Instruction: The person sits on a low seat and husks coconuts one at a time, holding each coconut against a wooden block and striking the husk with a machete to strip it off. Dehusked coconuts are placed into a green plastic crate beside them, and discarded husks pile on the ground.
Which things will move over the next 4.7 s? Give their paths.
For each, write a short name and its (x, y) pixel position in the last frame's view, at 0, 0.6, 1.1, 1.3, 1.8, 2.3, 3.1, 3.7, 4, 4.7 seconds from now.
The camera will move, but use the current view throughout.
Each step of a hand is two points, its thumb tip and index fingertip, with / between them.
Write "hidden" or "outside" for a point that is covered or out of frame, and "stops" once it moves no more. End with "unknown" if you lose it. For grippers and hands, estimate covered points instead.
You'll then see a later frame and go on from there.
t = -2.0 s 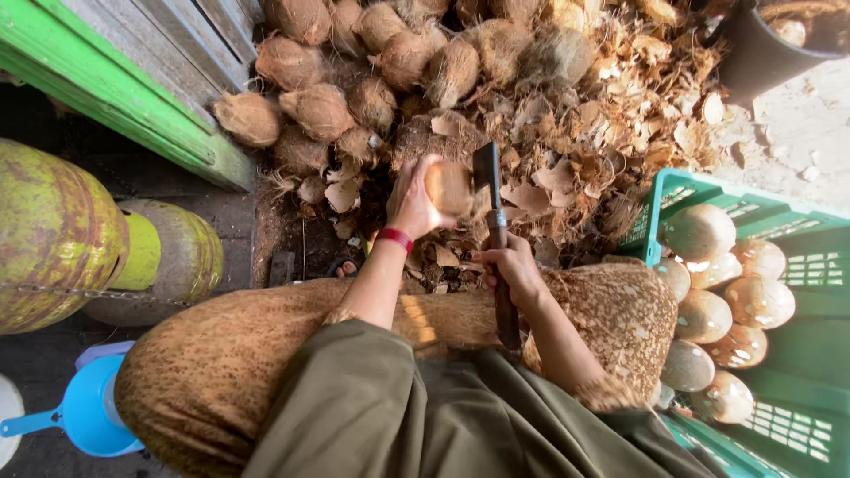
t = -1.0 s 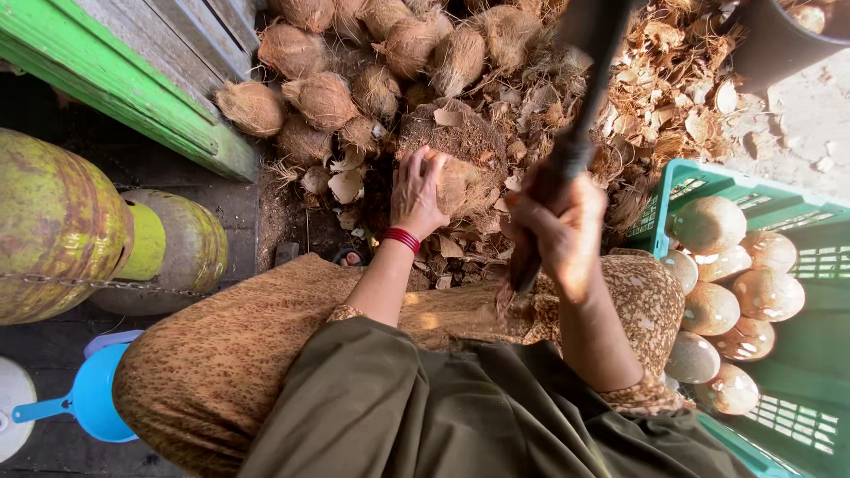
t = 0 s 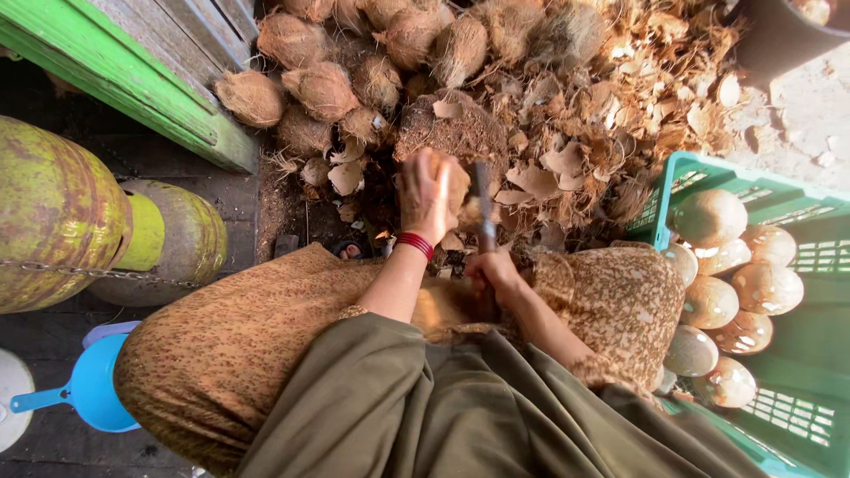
round brown coconut: (441, 185) (459, 188) (447, 175) (435, 174) (430, 168) (429, 164) (429, 179) (437, 178) (433, 175) (440, 181)
short machete with wooden handle: (487, 236) (509, 205) (528, 193) (489, 228) (512, 162) (512, 162) (518, 157) (533, 185) (483, 216) (539, 190)
left hand: (453, 216)/(444, 156) (439, 204)/(460, 161) (451, 210)/(434, 151) (462, 204)/(419, 152) (449, 168)/(419, 144) (435, 140)/(417, 133) (439, 217)/(421, 151) (452, 217)/(427, 148) (453, 210)/(431, 146) (452, 220)/(436, 155)
right hand: (470, 251)/(473, 243) (488, 227)/(491, 223) (487, 223)/(496, 229) (472, 257)/(477, 252) (479, 195)/(473, 161) (487, 242)/(479, 243) (523, 199)/(539, 179) (505, 239)/(511, 234) (469, 256)/(475, 251) (506, 250)/(510, 245)

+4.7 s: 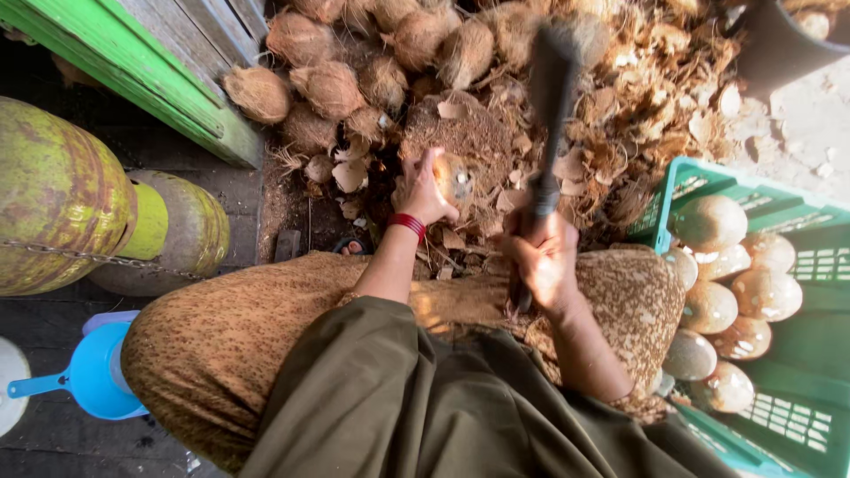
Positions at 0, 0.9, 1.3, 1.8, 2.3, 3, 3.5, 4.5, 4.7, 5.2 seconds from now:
short machete with wooden handle: (543, 190) (500, 220) (570, 204) (528, 203) (502, 221) (491, 218) (489, 218) (497, 223) (493, 231) (507, 211)
right hand: (509, 249)/(513, 244) (481, 237)/(489, 236) (500, 232)/(510, 231) (496, 239)/(505, 242) (486, 245)/(492, 245) (479, 246)/(484, 238) (474, 247)/(479, 242) (487, 249)/(490, 244) (480, 259)/(485, 257) (478, 236)/(488, 232)

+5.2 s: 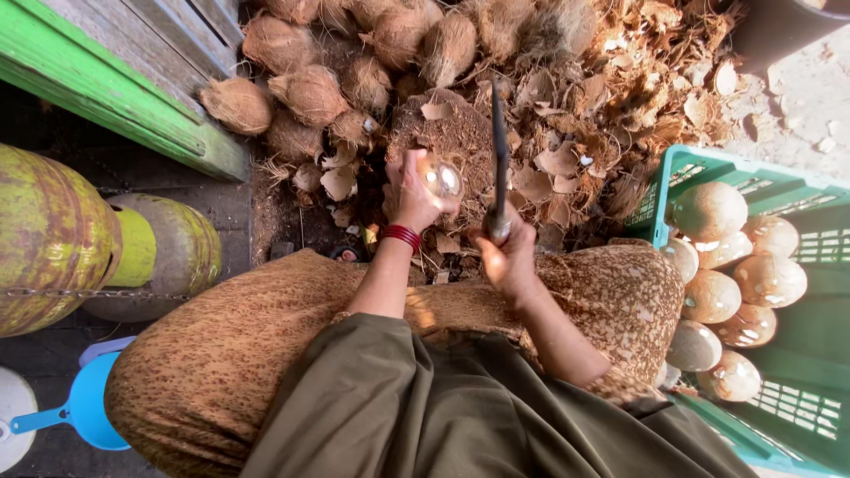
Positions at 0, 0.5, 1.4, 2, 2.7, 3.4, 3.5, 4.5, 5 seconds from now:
short machete with wooden handle: (498, 212) (493, 212) (475, 224) (471, 219) (487, 200) (484, 218) (501, 204) (469, 226) (470, 226)
left hand: (455, 208)/(423, 159) (457, 215)/(426, 162) (447, 207)/(415, 161) (449, 201)/(412, 157) (448, 200)/(408, 157) (440, 197)/(407, 150) (437, 200)/(412, 152) (438, 212)/(408, 157) (442, 214)/(418, 152)
right hand: (470, 240)/(480, 236) (481, 249)/(484, 240) (460, 257)/(468, 253) (463, 257)/(470, 252) (470, 237)/(479, 233) (468, 248)/(475, 245) (480, 238)/(487, 237) (454, 258)/(462, 254) (461, 254)/(463, 249)

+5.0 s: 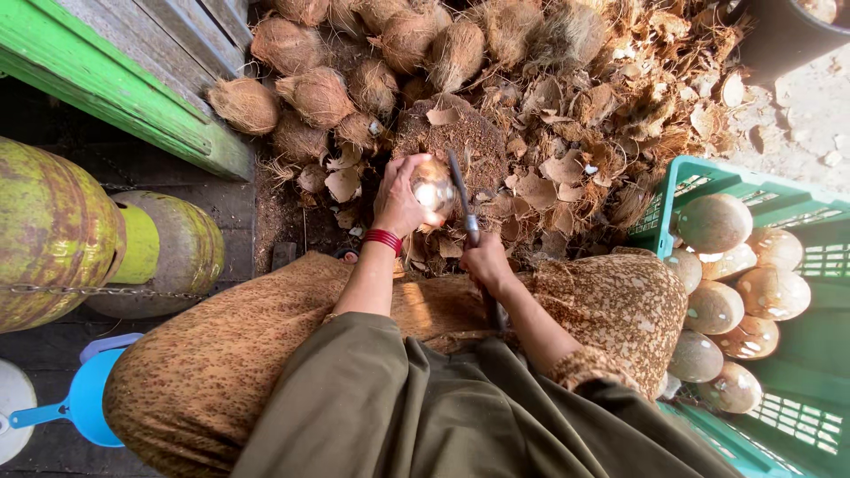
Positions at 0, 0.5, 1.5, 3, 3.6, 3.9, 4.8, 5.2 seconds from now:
short machete with wooden handle: (473, 230) (510, 191) (477, 213) (477, 209) (475, 229) (494, 189) (480, 221) (473, 229)
left hand: (446, 218)/(423, 155) (450, 208)/(421, 153) (443, 203)/(406, 149) (444, 211)/(416, 154) (446, 222)/(412, 165) (448, 220)/(425, 157) (437, 224)/(428, 159) (434, 210)/(431, 152)
right hand: (464, 258)/(466, 253) (481, 229)/(492, 231) (464, 246)/(467, 237) (465, 243)/(471, 236) (464, 257)/(473, 253) (472, 233)/(484, 227) (460, 243)/(473, 241) (461, 253)/(473, 246)

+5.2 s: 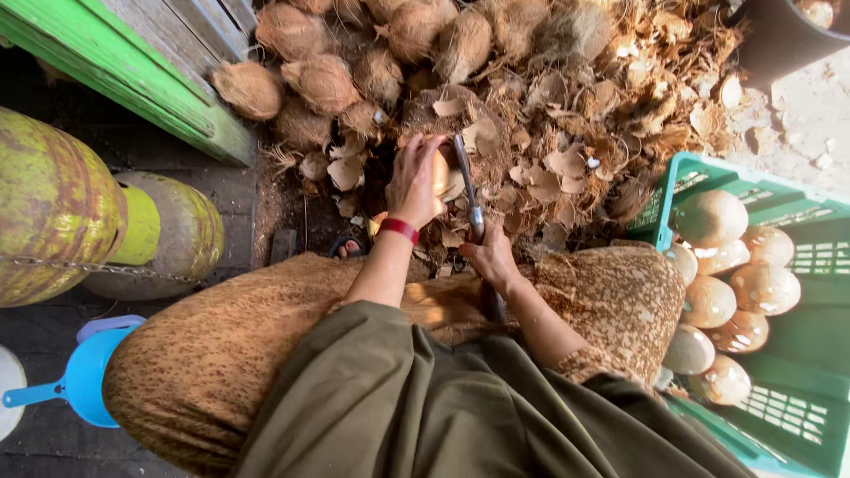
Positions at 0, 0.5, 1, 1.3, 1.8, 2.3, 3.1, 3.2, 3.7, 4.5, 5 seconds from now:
round brown coconut: (424, 174) (446, 174) (420, 178) (428, 181) (433, 177) (434, 177) (431, 177) (428, 177) (425, 176) (441, 180) (447, 178)
short machete with wooden handle: (475, 220) (510, 208) (490, 217) (510, 211) (481, 211) (477, 214) (488, 215) (490, 214) (479, 222) (511, 222) (503, 213)
left hand: (437, 201)/(437, 142) (431, 182)/(445, 136) (441, 205)/(401, 154) (451, 208)/(434, 147) (446, 203)/(432, 149) (450, 205)/(424, 144) (431, 209)/(431, 140) (431, 211)/(425, 139) (442, 194)/(402, 158) (457, 212)/(441, 151) (446, 198)/(448, 146)
right hand: (463, 244)/(474, 238) (482, 229)/(487, 228) (476, 249)/(485, 245) (491, 235)/(497, 231) (460, 240)/(469, 238) (472, 238)/(472, 225) (469, 247)/(475, 240) (471, 243)/(479, 242) (464, 254)/(473, 249) (486, 253)/(486, 248) (481, 239)/(489, 240)

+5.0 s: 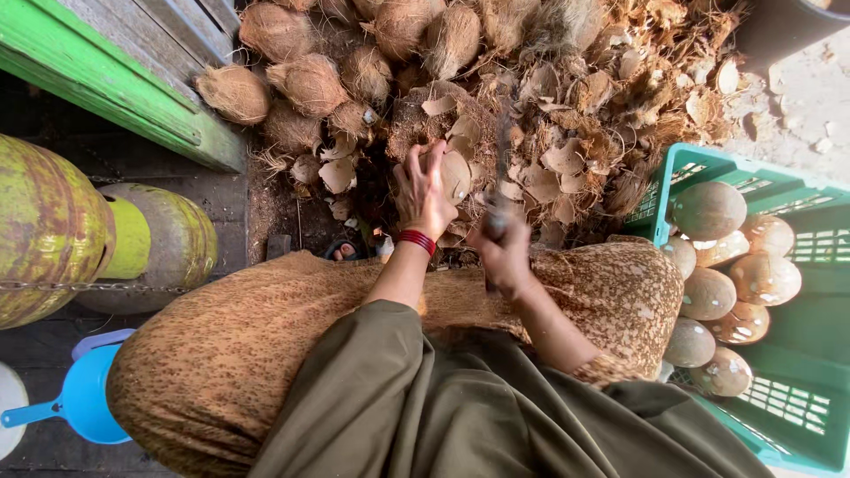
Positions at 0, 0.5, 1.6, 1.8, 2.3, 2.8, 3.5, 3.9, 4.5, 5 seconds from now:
round brown coconut: (440, 178) (439, 180) (432, 180) (430, 183) (436, 182) (421, 176) (377, 167) (372, 149) (312, 103) (303, 146)
short machete with wooden handle: (497, 212) (529, 173) (485, 223) (481, 235) (481, 221) (481, 216) (525, 196) (468, 234) (539, 205) (525, 206)
left hand: (440, 198)/(440, 146) (443, 206)/(440, 151) (450, 210)/(416, 143) (451, 212)/(418, 142) (459, 211)/(432, 155) (445, 199)/(409, 147) (359, 172)/(372, 163) (340, 150)/(380, 141) (265, 110)/(311, 100) (267, 150)/(313, 142)
right hand: (475, 239)/(483, 240) (490, 223)/(503, 226) (472, 259)/(483, 254) (467, 266)/(475, 259) (469, 245)/(474, 240) (467, 252)/(475, 245) (506, 224)/(506, 218) (462, 266)/(469, 262) (514, 225)/(520, 225) (503, 229)/(514, 229)

